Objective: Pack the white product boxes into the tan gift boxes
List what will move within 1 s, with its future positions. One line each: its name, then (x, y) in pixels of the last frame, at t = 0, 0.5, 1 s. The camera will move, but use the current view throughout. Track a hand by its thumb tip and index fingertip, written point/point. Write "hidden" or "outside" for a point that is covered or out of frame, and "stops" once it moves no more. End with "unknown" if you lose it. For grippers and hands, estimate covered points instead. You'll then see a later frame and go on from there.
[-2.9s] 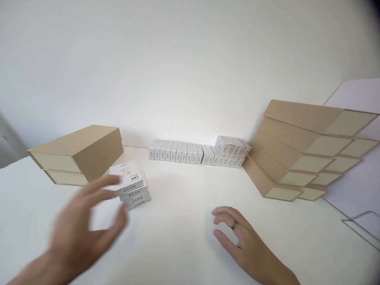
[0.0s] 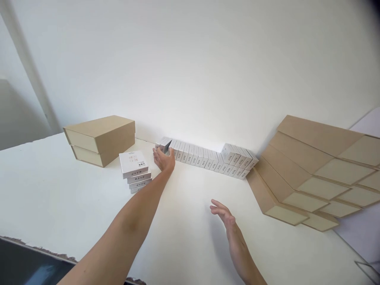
right hand: (231, 215)/(212, 210) (243, 234)/(213, 232) (254, 257)/(219, 252)

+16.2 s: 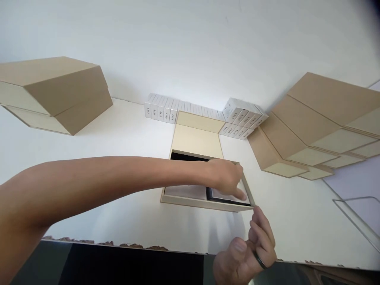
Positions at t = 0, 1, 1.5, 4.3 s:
tan gift box: (205, 176) (205, 176) (204, 174) (10, 36)
left hand: (251, 200)/(236, 179) (223, 220)/(217, 162) (203, 123)/(195, 120) (26, 71)/outside
right hand: (237, 232)/(252, 223) (227, 225)/(245, 221) (227, 223)/(244, 219) unknown

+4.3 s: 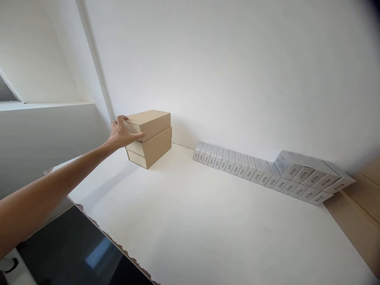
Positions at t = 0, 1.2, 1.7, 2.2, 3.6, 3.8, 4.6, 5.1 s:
tan gift box: (147, 123) (136, 125) stops
bunch of white product boxes: (304, 169) (304, 169) (304, 169) (304, 169) (300, 167) (300, 166) (293, 160) (238, 217)
left hand: (145, 136)/(129, 120) (179, 190)/(178, 171) (213, 167)/(196, 150) (215, 167)/(196, 152) (213, 165)/(197, 154) (207, 159)/(196, 150) (201, 161)/(191, 148) (199, 156)/(187, 145)

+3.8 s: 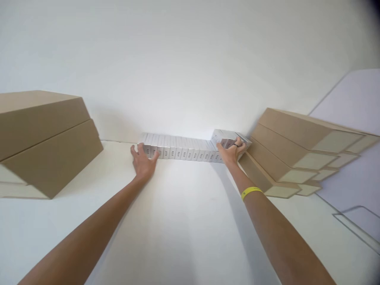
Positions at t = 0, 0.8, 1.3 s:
bunch of white product boxes: (226, 139) (218, 135) (183, 201)
left hand: (157, 151)/(142, 144) (151, 154)/(136, 142) (148, 149)/(130, 140)
right hand: (218, 144)/(236, 137) (211, 144)/(232, 135) (188, 215)/(206, 189)

